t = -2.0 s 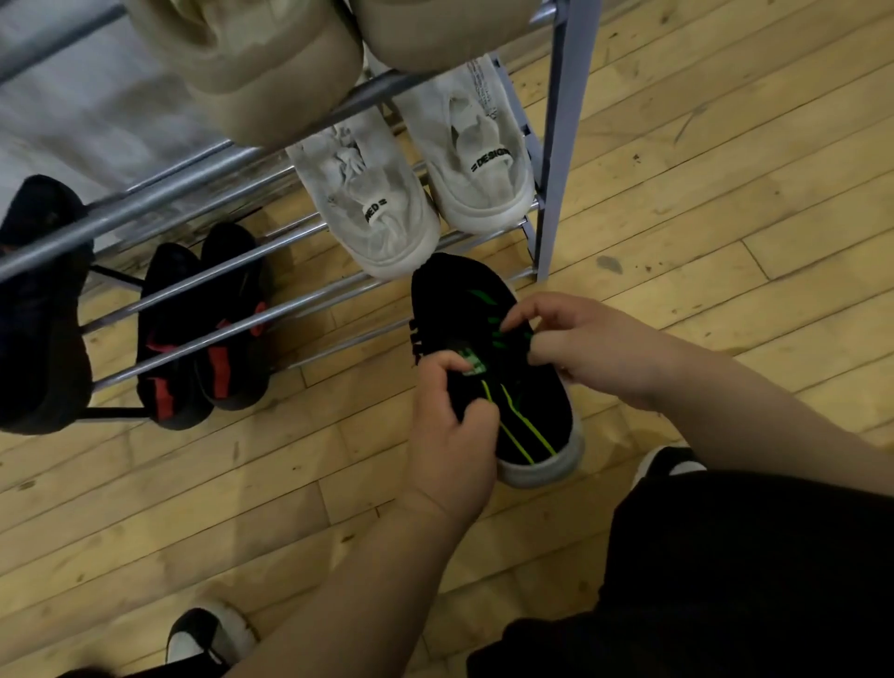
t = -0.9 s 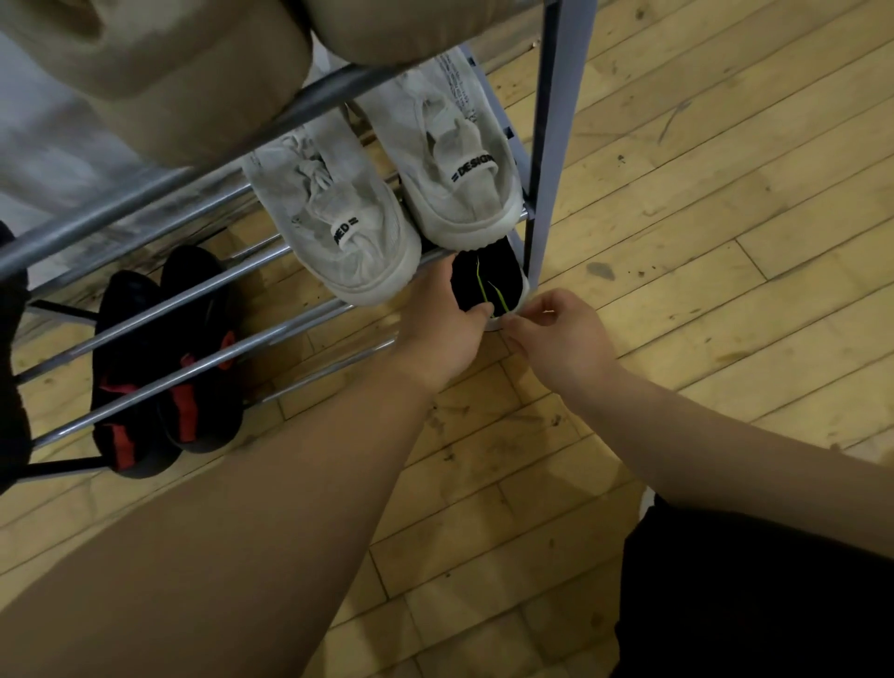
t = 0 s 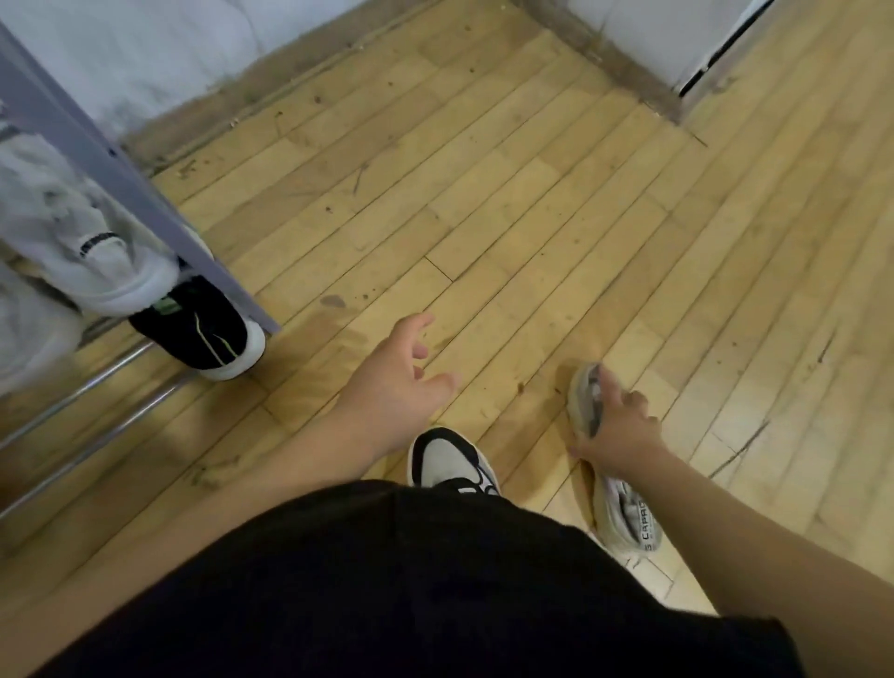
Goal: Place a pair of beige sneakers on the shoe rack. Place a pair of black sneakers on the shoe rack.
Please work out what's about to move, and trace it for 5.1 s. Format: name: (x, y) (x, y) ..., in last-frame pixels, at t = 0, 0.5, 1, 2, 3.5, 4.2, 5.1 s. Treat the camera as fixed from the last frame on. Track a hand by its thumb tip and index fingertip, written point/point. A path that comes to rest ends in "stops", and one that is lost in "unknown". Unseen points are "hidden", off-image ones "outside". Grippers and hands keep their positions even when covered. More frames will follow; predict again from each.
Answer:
beige sneaker with gray mesh and lettered heel: (612, 468) (429, 152) hidden hidden hidden hidden hidden
left hand: (457, 370)/(430, 309) (371, 235)/(261, 25) unknown
right hand: (568, 446)/(604, 367) (341, 95)/outside unknown

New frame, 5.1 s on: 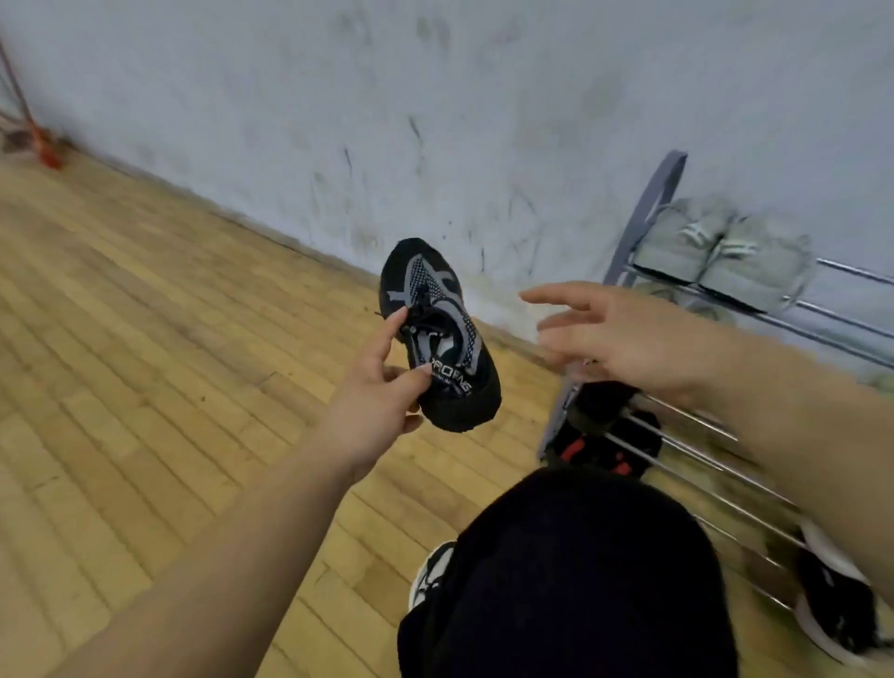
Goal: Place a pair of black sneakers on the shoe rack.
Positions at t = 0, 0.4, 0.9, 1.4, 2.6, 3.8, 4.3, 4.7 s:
black sneaker with gray pattern: (439, 335) (853, 536) (809, 653) (785, 614) outside outside outside outside
left hand: (428, 366)/(410, 306) (874, 519)/(881, 457) (816, 647)/(809, 598) (788, 618)/(769, 570) outside outside outside (600, 381)/(597, 320)
right hand: (538, 340)/(518, 297) outside outside (851, 670)/(846, 616) outside outside outside (725, 389)/(715, 340)

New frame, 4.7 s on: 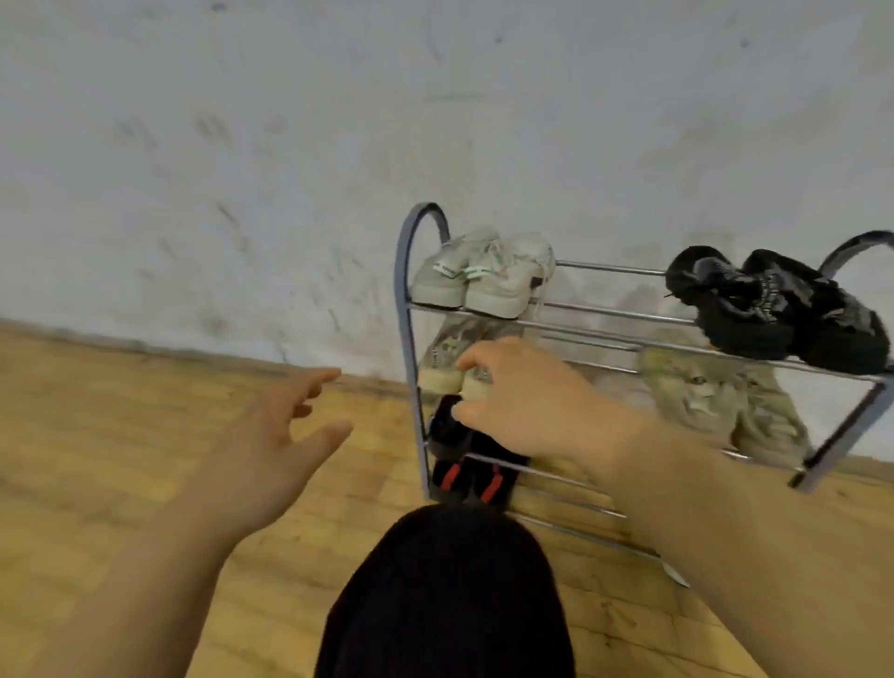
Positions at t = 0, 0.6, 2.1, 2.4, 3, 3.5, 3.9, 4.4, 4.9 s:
black sneaker with orange logo and dark sole: hidden outside outside (97, 586) (557, 446) (625, 550) (578, 530) (539, 514) (510, 491)
black sneaker with green stripes and white sole: hidden outside outside outside (347, 453) (458, 539) (459, 528) (427, 491) (368, 494)
left hand: (351, 422)/(343, 366) outside outside outside (381, 381)/(359, 284) (475, 470)/(443, 466) (430, 472)/(429, 475) (407, 452)/(434, 448) (366, 447)/(386, 447)
right hand: (451, 398)/(450, 356) outside outside (26, 637)/(123, 542) (538, 496)/(541, 389) (609, 574)/(617, 505) (558, 541)/(568, 498) (518, 525)/(529, 489) (490, 494)/(524, 465)

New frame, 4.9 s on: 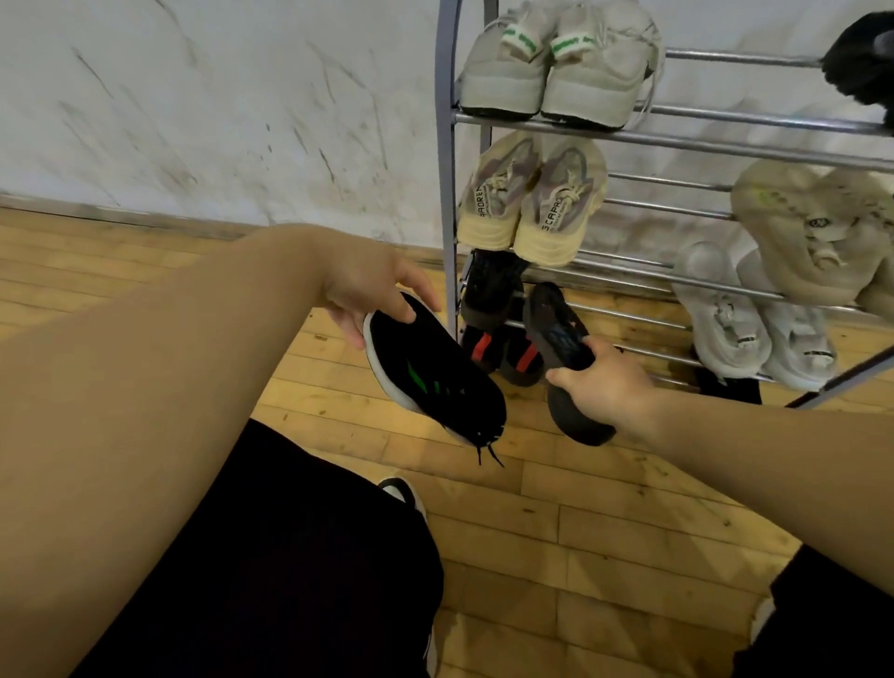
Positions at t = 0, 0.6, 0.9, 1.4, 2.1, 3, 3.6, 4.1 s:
black sneaker with orange logo and dark sole: (567, 361) (549, 304) (545, 303) (551, 283) stops
black sneaker with green stripes and white sole: (434, 375) (436, 337) (423, 338) (477, 340) (627, 418) (667, 394) (679, 397) (677, 393)
left hand: (412, 318)/(437, 317) (411, 292)/(434, 288) (404, 294)/(425, 292) (443, 289)/(472, 284) (556, 324)/(581, 320) (658, 426)/(653, 393) (671, 406)/(669, 374) (669, 404)/(669, 374)
right hand: (552, 365)/(585, 332) (531, 279)/(573, 276) (535, 287)/(549, 280) (550, 353)/(552, 310) (737, 460)/(743, 437) (722, 436)/(718, 424) (735, 434)/(749, 405) (727, 436)/(744, 405)

